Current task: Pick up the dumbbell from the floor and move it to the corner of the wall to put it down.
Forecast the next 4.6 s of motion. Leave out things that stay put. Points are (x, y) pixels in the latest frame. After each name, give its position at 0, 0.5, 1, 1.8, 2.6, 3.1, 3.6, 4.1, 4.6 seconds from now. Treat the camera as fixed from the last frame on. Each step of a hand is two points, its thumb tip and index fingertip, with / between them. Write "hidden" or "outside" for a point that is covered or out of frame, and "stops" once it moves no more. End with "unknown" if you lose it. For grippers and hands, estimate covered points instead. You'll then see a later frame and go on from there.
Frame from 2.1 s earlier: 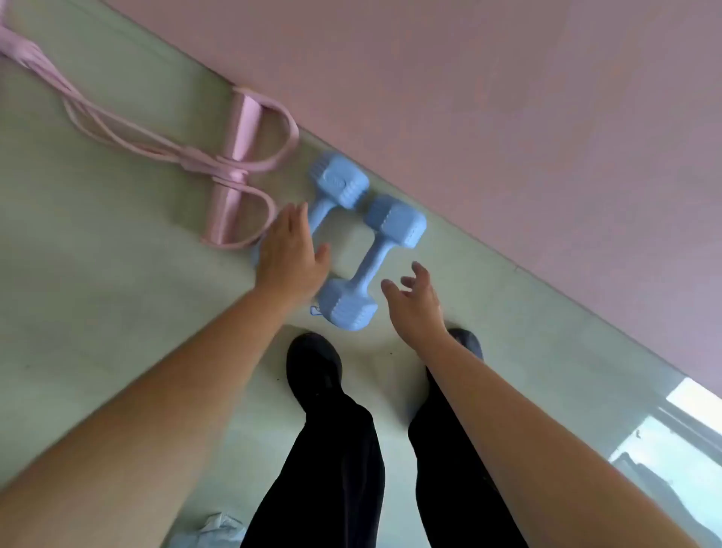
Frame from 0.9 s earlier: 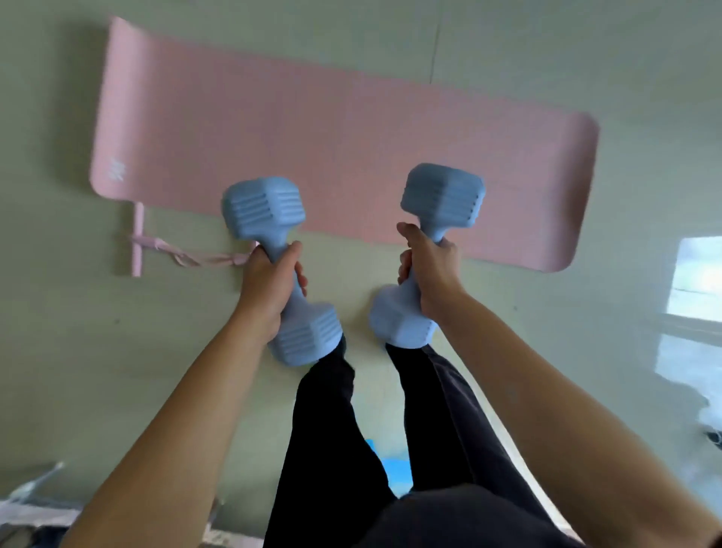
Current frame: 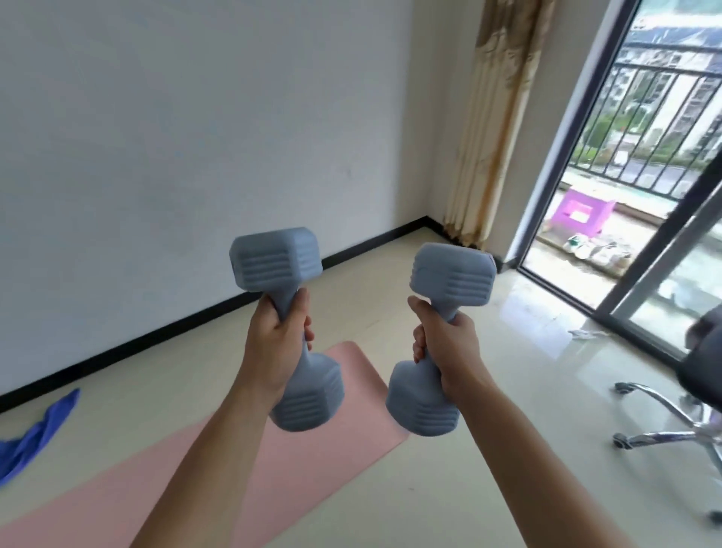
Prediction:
light blue dumbbell: (292, 328) (471, 223) (481, 139) (444, 120) (405, 173) (406, 234) (394, 247) (395, 244) (398, 221)
light blue dumbbell: (438, 337) (578, 215) (547, 131) (481, 111) (428, 165) (424, 226) (410, 239) (405, 236) (408, 215)
left hand: (306, 289)/(305, 307) (486, 191)/(484, 205) (493, 118)/(490, 127) (446, 107)/(447, 113) (404, 169)/(404, 173) (407, 233)/(406, 233) (397, 246)/(395, 247) (395, 247)/(395, 246) (399, 223)/(394, 227)
right hand: (412, 302)/(422, 326) (547, 194)/(554, 213) (529, 122)/(535, 135) (468, 112)/(472, 114) (420, 170)/(423, 170) (420, 231)/(421, 230) (410, 244)/(408, 244) (407, 238)/(403, 241) (410, 218)/(409, 216)

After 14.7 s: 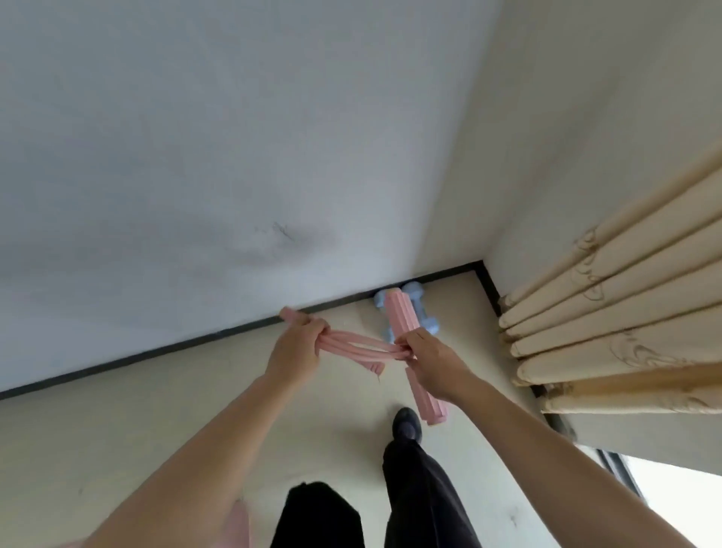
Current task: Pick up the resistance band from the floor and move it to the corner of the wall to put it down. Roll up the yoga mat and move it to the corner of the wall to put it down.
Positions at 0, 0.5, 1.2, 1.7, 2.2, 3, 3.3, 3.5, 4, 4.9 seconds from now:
pink pedal resistance band: (367, 347) (361, 338) (354, 345) (357, 353) (355, 345) (343, 344) stops
left hand: (312, 345)/(324, 334) (336, 327)/(338, 323) (321, 352)/(326, 338) (338, 357)/(345, 345) (324, 358)/(327, 336) (304, 287)/(288, 269) (154, 188)/(108, 152) outside unknown
right hand: (408, 356)/(399, 343) (388, 350)/(382, 342) (375, 360)/(361, 337) (363, 374)/(377, 358) (361, 348)/(373, 342) (341, 283)/(357, 256) (265, 196)/(284, 145) (138, 161)/(136, 71) unknown

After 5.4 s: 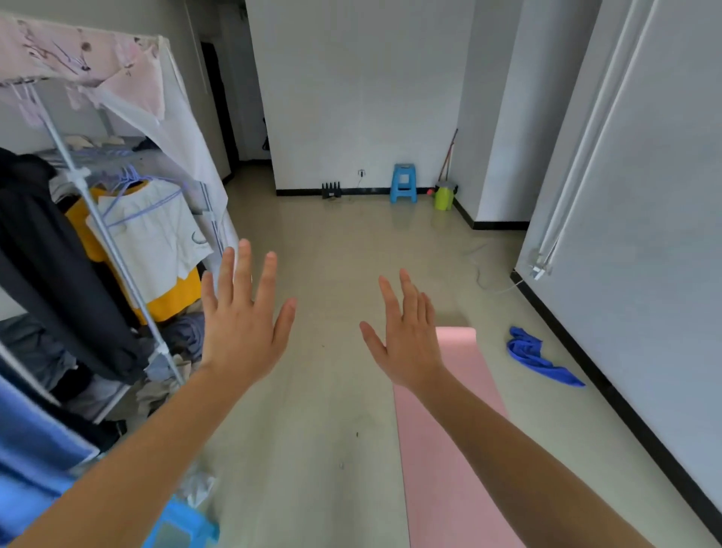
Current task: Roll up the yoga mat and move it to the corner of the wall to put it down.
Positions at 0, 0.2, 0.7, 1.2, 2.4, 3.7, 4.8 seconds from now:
pink yoga mat: (451, 452) (451, 452) (451, 452) (451, 452) (451, 452) (429, 356) (430, 361)
left hand: (288, 298)/(265, 258) (275, 256)/(259, 227) (340, 188)/(337, 170) (373, 169)/(371, 157) (450, 209)/(464, 207) (424, 335)/(434, 342) (429, 358)/(434, 360)
right hand: (366, 321)/(386, 280) (337, 277)/(354, 246) (382, 213)/(399, 194) (405, 190)/(419, 179) (445, 229)/(460, 228) (406, 335)/(412, 346) (409, 348)/(417, 359)

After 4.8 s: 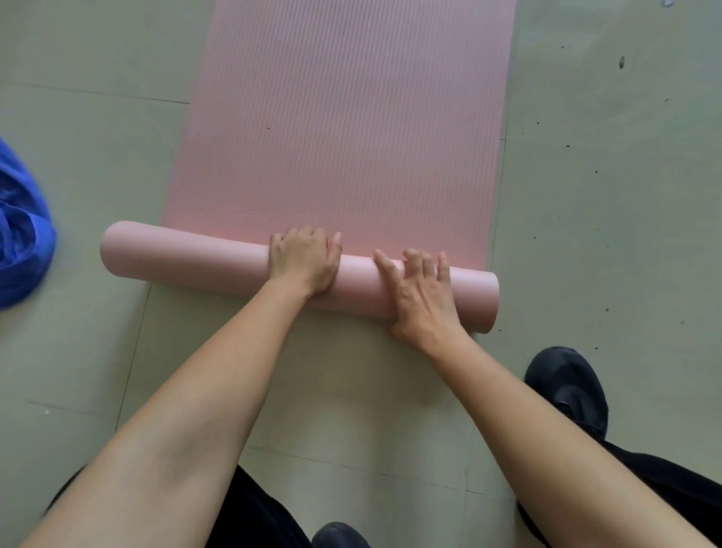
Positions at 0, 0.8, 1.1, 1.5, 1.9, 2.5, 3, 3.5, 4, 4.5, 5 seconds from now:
pink yoga mat: (338, 226) (339, 242) (340, 230) (337, 237) (344, 218) (336, 241) (344, 214) (347, 240) (344, 210) (348, 227) (347, 240)
left hand: (338, 234)/(317, 248) (337, 241)/(326, 245) (341, 236)/(325, 234) (349, 204)/(329, 221) (353, 228)/(331, 203) (353, 212)/(322, 227) (347, 219)/(324, 201) (353, 208)/(334, 223) (342, 209)/(327, 190) (352, 175)/(326, 189) (331, 199)/(317, 205)
right hand: (391, 326)/(382, 251) (394, 286)/(405, 233) (396, 245)/(412, 225) (389, 296)/(403, 236) (401, 238)/(416, 211) (404, 301)/(407, 225) (387, 247)/(404, 201) (395, 300)/(408, 214) (399, 258)/(408, 197) (416, 267)/(418, 188) (423, 245)/(416, 213)

